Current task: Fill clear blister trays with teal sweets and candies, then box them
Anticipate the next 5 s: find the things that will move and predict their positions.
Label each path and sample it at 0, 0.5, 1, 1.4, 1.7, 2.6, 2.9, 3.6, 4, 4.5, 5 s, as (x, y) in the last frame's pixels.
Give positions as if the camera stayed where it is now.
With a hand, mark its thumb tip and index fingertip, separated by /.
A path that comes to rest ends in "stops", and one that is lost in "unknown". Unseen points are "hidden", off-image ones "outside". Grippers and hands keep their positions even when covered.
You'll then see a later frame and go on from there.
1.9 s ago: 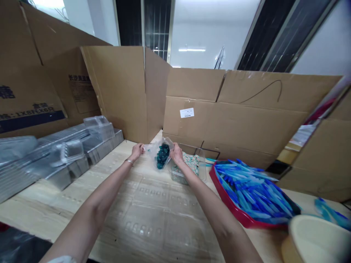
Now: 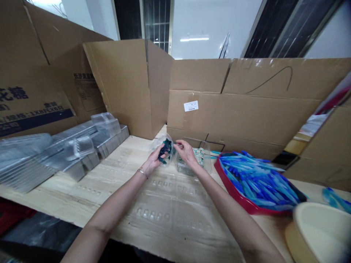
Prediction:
handful of teal sweets: (164, 152) (168, 180) (175, 205) (178, 208) (178, 209) (172, 204) (169, 203) (157, 208) (136, 200) (106, 182) (84, 178)
small teal sweet: hidden hidden hidden hidden hidden (182, 204) (181, 207) (166, 205) (139, 203) (115, 170) (124, 149)
left hand: (166, 144)/(167, 146) (170, 168)/(171, 171) (182, 194)/(182, 191) (187, 197)/(186, 195) (187, 199)/(185, 197) (182, 207)/(181, 203) (180, 207)/(179, 202) (168, 208)/(169, 202) (145, 198)/(148, 196) (112, 175)/(116, 175) (82, 168)/(88, 167)
right hand: (174, 146)/(174, 142) (179, 179)/(179, 173) (187, 195)/(185, 191) (190, 198)/(190, 194) (191, 201)/(193, 196) (187, 209)/(182, 208) (187, 213)/(181, 210) (172, 209)/(165, 203) (145, 202)/(140, 199) (117, 168)/(119, 164) (124, 148)/(124, 149)

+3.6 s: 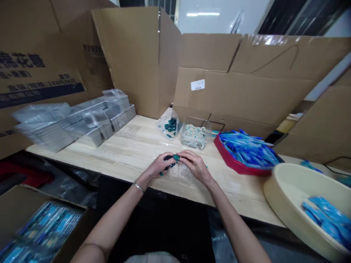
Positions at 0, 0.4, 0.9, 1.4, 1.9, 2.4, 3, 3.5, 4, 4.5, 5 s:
handful of teal sweets: (168, 161) (152, 155) (126, 143) (107, 140) (107, 140) (106, 140) (114, 139) (112, 139) (109, 140) (111, 140) (114, 143)
small teal sweet: (177, 157) (158, 153) (135, 134) (134, 125) (136, 127) (135, 127) (126, 125) stops
left hand: (178, 159)/(177, 159) (160, 153)/(161, 154) (131, 137)/(133, 139) (105, 131)/(108, 132) (104, 132)/(108, 132) (104, 132)/(107, 131) (111, 130)/(117, 131) (112, 130)/(116, 131) (110, 132)/(114, 134) (112, 132)/(115, 134) (115, 133)/(119, 135)
right hand: (181, 160)/(176, 156) (161, 153)/(156, 152) (135, 132)/(135, 131) (134, 124)/(134, 125) (135, 126)/(134, 127) (136, 127)/(136, 129) (115, 129)/(117, 129) (116, 130)/(118, 129) (113, 129)/(117, 130) (114, 128)/(119, 130) (119, 135)/(117, 133)

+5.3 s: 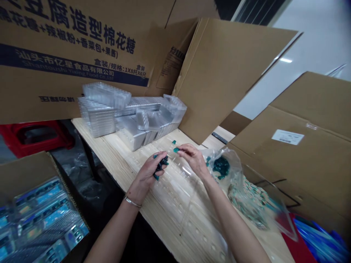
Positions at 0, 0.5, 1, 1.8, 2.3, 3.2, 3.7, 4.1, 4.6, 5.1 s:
handful of teal sweets: (161, 164) (156, 160) (157, 160) (157, 159) (155, 155) (151, 157) (150, 157) (152, 157) stops
small teal sweet: (176, 150) (173, 144) (172, 143) stops
small teal sweet: hidden hidden hidden (165, 148) (165, 153) (176, 141) (171, 142) stops
left hand: (167, 153)/(167, 156) (162, 148)/(162, 151) (163, 149)/(162, 151) (165, 150)/(163, 150) (163, 154)/(162, 152) (158, 148)/(157, 149) (155, 145)/(156, 147) (157, 145)/(157, 148) stops
right hand: (178, 152)/(176, 149) (174, 145)/(173, 143) (172, 143)/(171, 142) (167, 150)/(165, 145) (165, 157)/(159, 150) (176, 141)/(175, 140) (172, 141)/(170, 142) (172, 142)/(169, 144) stops

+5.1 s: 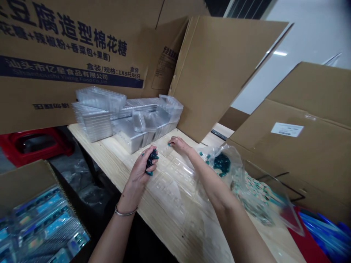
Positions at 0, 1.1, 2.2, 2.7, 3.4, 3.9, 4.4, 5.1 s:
handful of teal sweets: (151, 160) (166, 168) (173, 170) (171, 168) (174, 169) (174, 169) (173, 171) (169, 173)
small teal sweet: hidden outside (182, 161) (181, 165) (183, 166) (182, 167) (184, 166) (175, 171)
left hand: (156, 148)/(156, 148) (169, 155)/(174, 156) (183, 165)/(180, 164) (181, 167)/(179, 166) (182, 169)/(181, 168) (182, 170)/(181, 170) (182, 172)/(181, 169) (173, 172)/(176, 171)
right hand: (171, 144)/(169, 145) outside (185, 166)/(182, 162) (183, 168)/(180, 166) (188, 166)/(184, 166) (190, 174)/(183, 170) (191, 173)/(185, 172) (179, 169)/(174, 168)

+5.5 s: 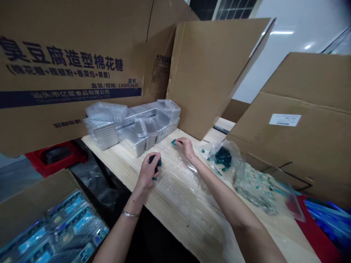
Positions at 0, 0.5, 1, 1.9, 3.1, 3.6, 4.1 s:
handful of teal sweets: (155, 163) (153, 166) (155, 166) (159, 171) (165, 168) (162, 165) (161, 177)
small teal sweet: hidden hidden hidden (168, 158) (171, 162) (169, 163) (168, 169)
left hand: (160, 154)/(159, 156) (157, 156)/(156, 158) (153, 154)/(158, 156) (161, 156)/(163, 158) (172, 166)/(173, 164) (168, 164)/(170, 163) (169, 169)/(170, 170)

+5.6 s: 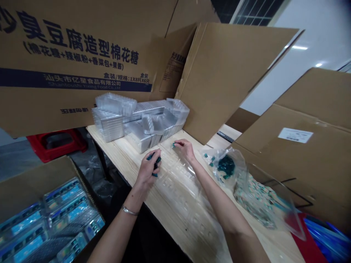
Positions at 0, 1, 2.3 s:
handful of teal sweets: (155, 162) (157, 164) (162, 182)
left hand: (161, 151)/(162, 153) (156, 151)/(161, 153) (165, 170)/(165, 170)
right hand: (174, 144)/(174, 143) (174, 147)/(170, 143) (174, 153)/(172, 154)

